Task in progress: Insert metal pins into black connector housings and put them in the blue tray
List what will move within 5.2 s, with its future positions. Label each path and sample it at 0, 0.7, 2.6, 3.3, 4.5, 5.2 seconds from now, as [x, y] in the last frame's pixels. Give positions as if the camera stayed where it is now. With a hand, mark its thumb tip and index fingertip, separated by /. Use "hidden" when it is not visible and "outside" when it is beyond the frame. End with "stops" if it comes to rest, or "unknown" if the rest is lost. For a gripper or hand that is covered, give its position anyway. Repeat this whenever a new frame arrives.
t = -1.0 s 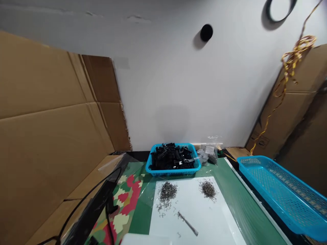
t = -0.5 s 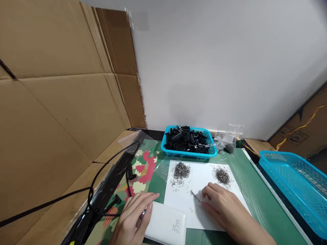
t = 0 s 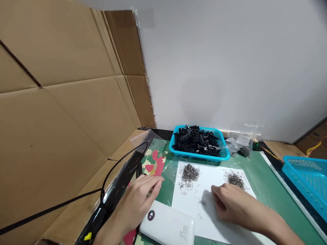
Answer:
small metal screwdriver: [209, 195] [213, 187] hidden hidden hidden [205, 187]
left hand: [160, 183]/[165, 184] [174, 162]/[174, 169] [174, 162]/[178, 162] [174, 161]/[176, 157] [185, 136]/[183, 138] [196, 165]/[189, 165]
right hand: [225, 203]/[224, 208] [218, 194]/[206, 188] [210, 189]/[206, 188] [213, 188]/[205, 188] [209, 196]/[201, 196] [218, 193]/[214, 200]

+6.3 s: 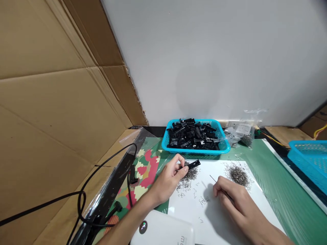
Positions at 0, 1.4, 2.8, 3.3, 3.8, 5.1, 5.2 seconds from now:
small metal screwdriver: [215, 181] [211, 176] [210, 177] [208, 193] stops
black connector housing: [192, 165] [178, 156] [201, 172] [206, 177] [205, 176] [201, 176] [202, 178]
left hand: [188, 165]/[183, 169] [183, 159]/[179, 158] [206, 179]/[203, 183] [210, 185]/[206, 191] [210, 183]/[200, 187] [209, 183]/[205, 185] [210, 185]/[205, 187]
right hand: [219, 190]/[218, 200] [217, 187]/[212, 188] [217, 189]/[215, 193] [217, 188]/[212, 190] [217, 188]/[213, 189] [217, 188]/[214, 183] [215, 190]/[213, 183]

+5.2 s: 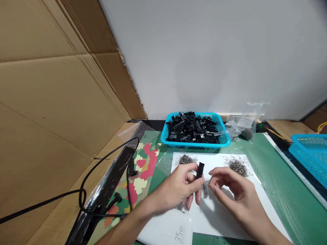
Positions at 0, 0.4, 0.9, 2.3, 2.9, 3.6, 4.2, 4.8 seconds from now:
small metal screwdriver: [205, 187] [205, 187] [205, 187] [205, 187] [205, 187] [205, 187] [207, 176] [217, 163]
black connector housing: [200, 171] [202, 177] [202, 177] [210, 185] [210, 184] [194, 161] [193, 169] [200, 177]
left hand: [208, 178]/[202, 180] [210, 182]/[201, 187] [211, 185]/[207, 178] [218, 204]/[203, 208] [215, 200]/[204, 209] [194, 163]/[186, 180] [190, 170]/[187, 182] [199, 183]/[194, 189]
right hand: [212, 183]/[210, 176] [211, 184]/[209, 179] [215, 181]/[213, 187] [218, 177]/[218, 183] [217, 177]/[219, 187] [210, 174]/[213, 179] [219, 181]/[217, 185] [215, 167]/[226, 182]

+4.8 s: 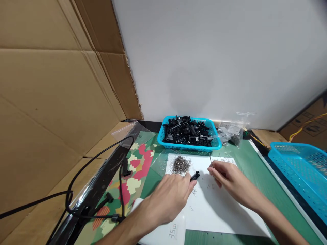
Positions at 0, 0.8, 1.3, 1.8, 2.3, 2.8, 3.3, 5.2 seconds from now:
small metal screwdriver: [211, 163] [206, 159] [205, 162] [205, 165] [210, 158] [212, 158] [193, 167] hidden
black connector housing: [194, 178] [196, 179] [196, 180] [197, 179] [196, 180] [197, 183] [186, 157] hidden
left hand: [193, 183]/[188, 190] [197, 190]/[188, 195] [197, 191]/[188, 197] [196, 189]/[188, 195] [196, 190]/[189, 194] [198, 190]/[190, 193] [185, 162]/[184, 178] unknown
right hand: [208, 167]/[217, 181] [200, 164]/[203, 175] [200, 166]/[203, 177] [199, 169]/[201, 178] [205, 163]/[207, 176] [209, 160]/[207, 168] [196, 170]/[200, 182] [183, 139]/[176, 144]

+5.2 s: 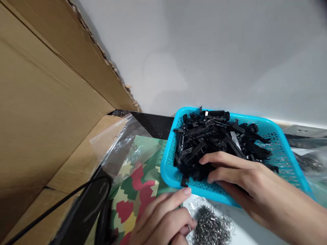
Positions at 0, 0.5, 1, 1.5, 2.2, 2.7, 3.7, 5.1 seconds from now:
black connector housing: hidden hidden [200, 238] [196, 239] [198, 239] [197, 235] [196, 228] [197, 220]
right hand: [222, 175]/[206, 185] [213, 177]/[200, 174] [241, 202]/[201, 168] [215, 168]/[205, 180] [213, 165]/[211, 175] [211, 167]/[210, 176] [204, 165]/[208, 175] [204, 165]/[205, 175]

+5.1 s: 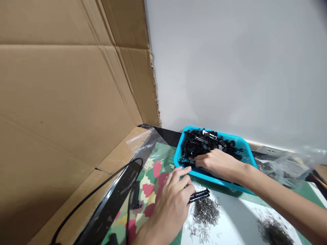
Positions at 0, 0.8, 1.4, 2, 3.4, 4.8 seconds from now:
black connector housing: [198, 195] [198, 193] [197, 194] [199, 197] [247, 222] [256, 230]
left hand: [183, 193]/[193, 199] [181, 192]/[192, 194] [183, 191]/[192, 196] [184, 192]/[191, 197] [265, 244]/[244, 226] outside
right hand: [204, 163]/[204, 170] [200, 165]/[202, 169] [200, 165]/[201, 169] [205, 164]/[204, 169] outside outside

